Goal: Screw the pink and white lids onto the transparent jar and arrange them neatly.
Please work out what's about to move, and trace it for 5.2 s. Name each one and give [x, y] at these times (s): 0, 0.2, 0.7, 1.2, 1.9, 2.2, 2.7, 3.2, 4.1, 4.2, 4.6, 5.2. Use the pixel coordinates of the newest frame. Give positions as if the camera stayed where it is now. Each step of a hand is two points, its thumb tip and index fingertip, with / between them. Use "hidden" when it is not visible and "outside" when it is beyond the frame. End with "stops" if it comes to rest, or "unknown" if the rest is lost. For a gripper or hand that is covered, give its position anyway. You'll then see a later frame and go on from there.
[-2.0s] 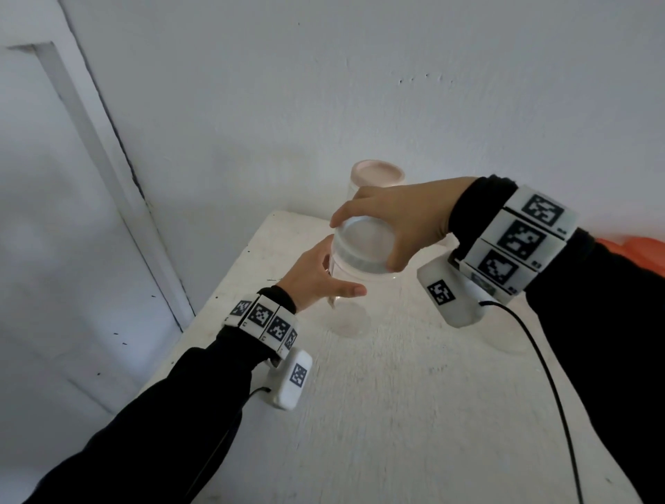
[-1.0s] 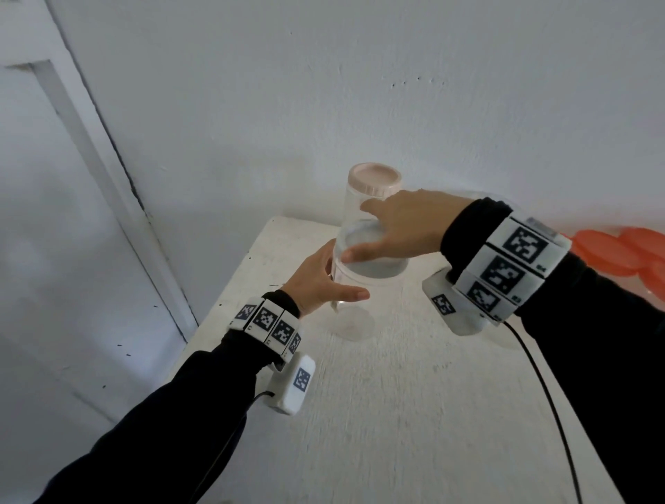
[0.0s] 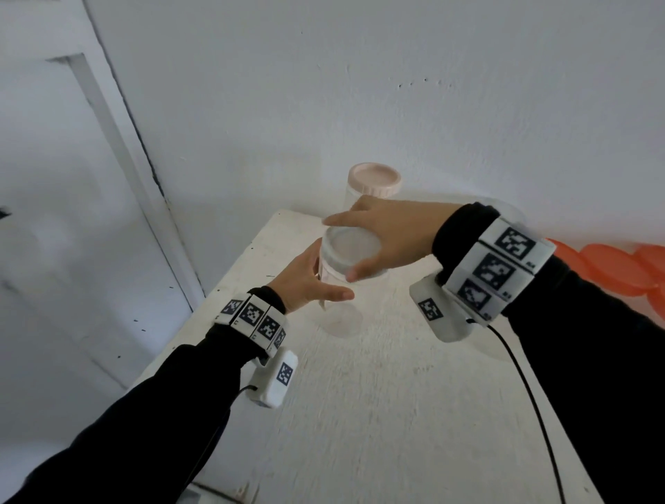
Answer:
white screw lid: [351, 248] [352, 250] [347, 239] [302, 182] [294, 163] [296, 163] [294, 158] stops
transparent jar with white lid: [345, 292] [345, 292] [339, 281] [299, 218] [292, 195] stops
transparent jar with pink lid: [371, 195] [371, 195] [371, 195] [371, 195] [338, 191] stops
small jar with clear lid: hidden hidden [472, 256] [472, 256] [472, 256] [472, 256] [472, 256] [471, 257] [394, 219] [390, 217] stops
left hand: [358, 293]/[353, 239] [360, 294]/[355, 241] [347, 285]/[338, 230] [305, 212]/[296, 186] [292, 191]/[277, 164] [291, 190]/[280, 163] [304, 175]/[281, 136] [364, 206]/[363, 170] [357, 207]/[358, 173] stops
right hand: [339, 275]/[324, 220] [347, 278]/[317, 228] [334, 265]/[333, 212] [364, 228]/[406, 207] [333, 210]/[363, 194] [334, 209]/[362, 193] [344, 216]/[374, 192] [429, 253]/[458, 224] [385, 223]/[393, 195] [382, 220]/[390, 194] [380, 227]/[394, 187] [452, 231]/[478, 209]

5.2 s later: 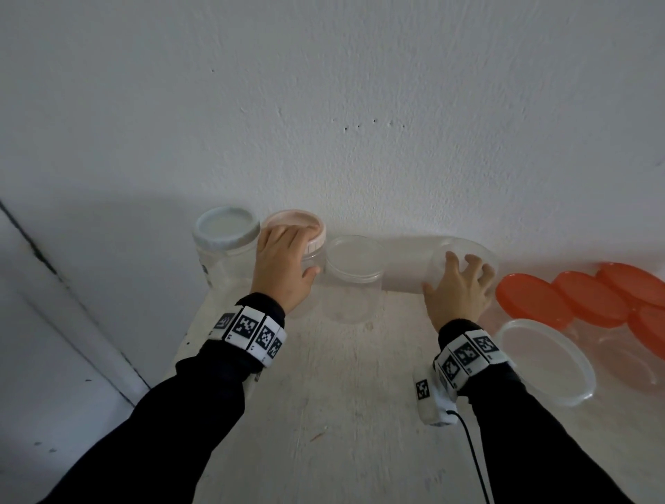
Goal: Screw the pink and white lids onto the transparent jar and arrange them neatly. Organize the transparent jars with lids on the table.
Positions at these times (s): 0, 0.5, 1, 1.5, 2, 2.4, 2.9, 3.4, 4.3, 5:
small jar with clear lid: [459, 276] [431, 280] [415, 280] stops
large jar with clear lid: [533, 379] [533, 379] [533, 379] [533, 379] [518, 373] [433, 360] [418, 363] [441, 349] [409, 239] [398, 227]
jar with orange lid: [527, 311] [527, 311] [527, 311] [527, 311] [527, 311] [527, 311] [527, 311] [529, 313] [496, 309] [486, 303]
left hand: [315, 273]/[311, 235] [314, 272]/[310, 235] [314, 271]/[310, 235] [315, 270]/[311, 232] [318, 262]/[316, 225] [397, 339]/[385, 287] [446, 400]/[401, 309] [477, 378]/[420, 295] [436, 241]/[363, 193] [415, 249]/[365, 216]
right hand: [427, 283]/[450, 254] [419, 286]/[424, 264] [405, 287]/[407, 263] [422, 310]/[431, 282] [510, 390]/[539, 352] [454, 390]/[460, 350] [507, 362]/[513, 320] [524, 346]/[521, 298] [512, 322]/[496, 294] [500, 318]/[487, 290]

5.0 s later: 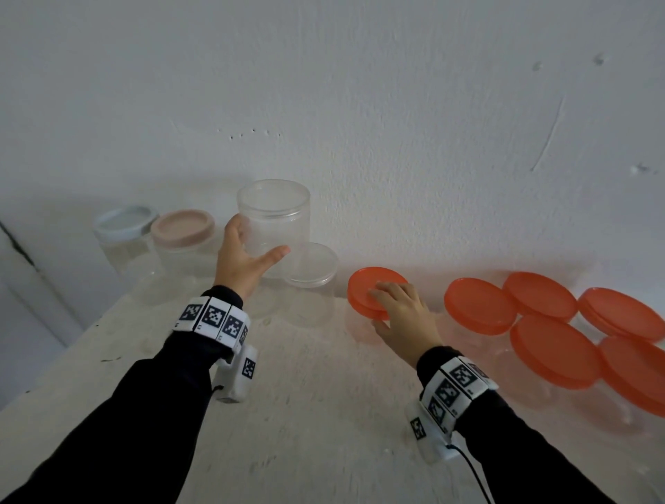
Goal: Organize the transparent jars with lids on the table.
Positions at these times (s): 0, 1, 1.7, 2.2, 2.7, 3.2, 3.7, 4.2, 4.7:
jar with orange lid: [474, 318] [470, 313] [432, 305] [425, 303] stops
jar with orange lid: [544, 363] [544, 363] [544, 363] [544, 363] [544, 363] [498, 362] [470, 373] [457, 377] [402, 373]
jar with orange lid: [630, 386] [630, 386] [630, 386] [630, 386] [630, 386] [630, 386] [630, 386] [610, 383] [503, 383]
left hand: [284, 246]/[244, 215] [379, 314]/[378, 289] [372, 307]/[376, 282] [371, 307]/[377, 284] [371, 310]/[375, 286] [374, 304]/[378, 282] [473, 365]/[469, 319] [467, 413]/[461, 353] [411, 411]/[402, 332]
right hand: [375, 318]/[370, 290] [462, 321]/[474, 297] [425, 312]/[429, 286] [414, 309]/[419, 284] [486, 336]/[519, 300] [480, 373]/[493, 341] [529, 407]/[584, 324] [562, 391]/[599, 354] [474, 393]/[497, 355]

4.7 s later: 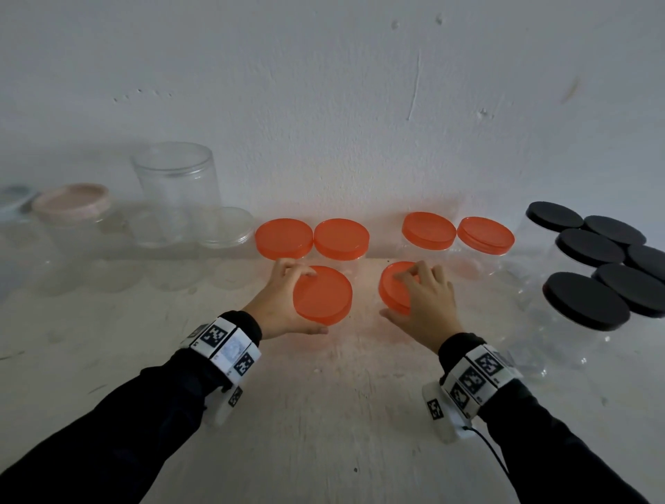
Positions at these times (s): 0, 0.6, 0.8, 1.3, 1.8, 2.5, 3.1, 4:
jar with orange lid: [322, 306] [288, 211] [287, 217] [284, 215] [285, 209] stops
jar with orange lid: [404, 298] [394, 301] [393, 301] [392, 302] [372, 247] [341, 208] stops
left hand: [329, 330]/[318, 270] [308, 228]/[273, 180] [302, 230]/[275, 188] [300, 222]/[285, 199] [304, 213]/[288, 192] [295, 213]/[285, 189] stops
right hand: [379, 307]/[395, 275] [371, 312]/[382, 275] [372, 313]/[383, 277] [377, 323]/[380, 275] [358, 264]/[369, 220] [326, 220]/[350, 179] [335, 238]/[366, 215] [408, 248]/[416, 229]

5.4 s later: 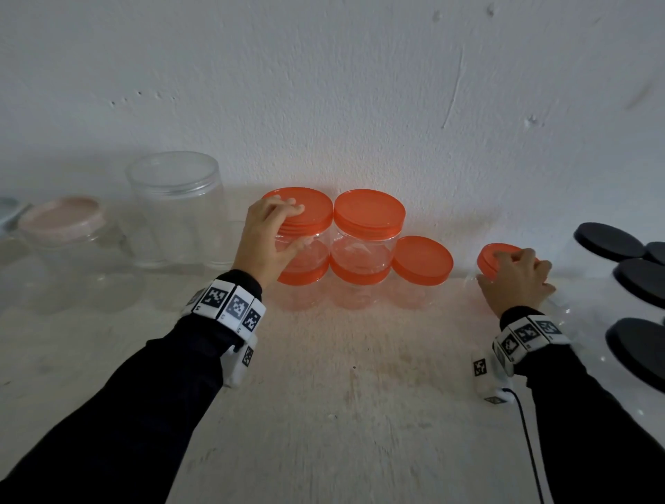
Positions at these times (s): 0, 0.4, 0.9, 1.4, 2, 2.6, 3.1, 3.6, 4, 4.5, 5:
jar with orange lid: [502, 274] [481, 305] [465, 332] [452, 247] [438, 237] [434, 227] stops
tall jar with black lid: [621, 379] [621, 379] [621, 379] [621, 379] [621, 379] [621, 379] [621, 379] [621, 379] [621, 379] [597, 374] [465, 350]
tall jar with black lid: outside outside outside outside outside outside outside outside outside outside [599, 371]
left hand: [311, 236]/[301, 210] [308, 236]/[300, 208] [311, 237]/[300, 210] [316, 238]/[302, 210] [316, 236]/[301, 210] [310, 236]/[299, 208] [311, 234]/[299, 207] [475, 315]/[460, 287] [664, 402]/[612, 314] outside/[588, 303] [524, 349]/[440, 285]
right hand: [482, 280]/[500, 262] [454, 312]/[473, 286] [438, 343]/[456, 297] [420, 259]/[450, 219] [412, 254]/[479, 204] [418, 246]/[466, 225] [429, 275]/[475, 243] [626, 349]/[631, 329] outside outside [593, 388]/[592, 343]

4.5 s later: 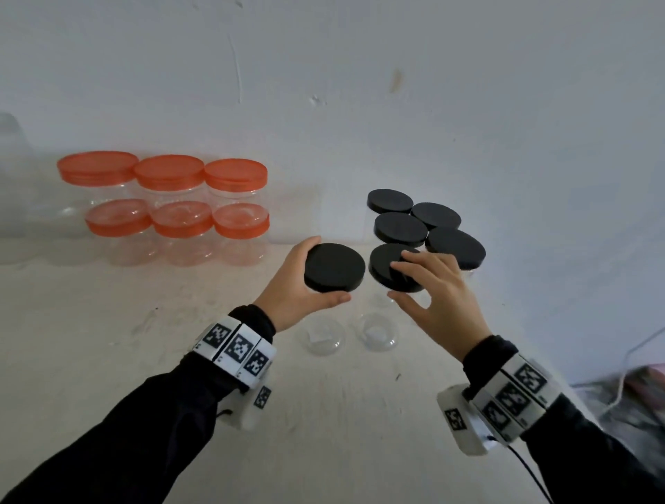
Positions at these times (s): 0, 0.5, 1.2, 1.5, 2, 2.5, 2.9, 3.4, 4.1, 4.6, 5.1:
tall jar with black lid: [329, 296] [214, 275] [213, 270] [215, 268] [213, 266] [219, 264] stops
tall jar with black lid: [390, 295] [311, 286] [298, 223] [293, 214] stops
tall jar with black lid: [397, 239] [397, 239] [397, 239] [397, 239] [397, 239] [397, 239] [390, 256] [330, 256] [336, 233] [334, 219] [332, 218]
left hand: [349, 294]/[319, 236] [233, 263]/[188, 218] [230, 256]/[185, 221] [230, 256]/[187, 219] [229, 254]/[188, 217] [234, 249]/[196, 215] stops
right hand: [389, 292]/[394, 267] [304, 299]/[307, 264] [288, 222]/[315, 204] [282, 212]/[309, 196] [283, 214]/[312, 196] [328, 235]/[339, 216] [375, 238]/[386, 222] [321, 270]/[318, 236] [331, 244]/[330, 201] [328, 227]/[330, 188] [327, 224]/[329, 190]

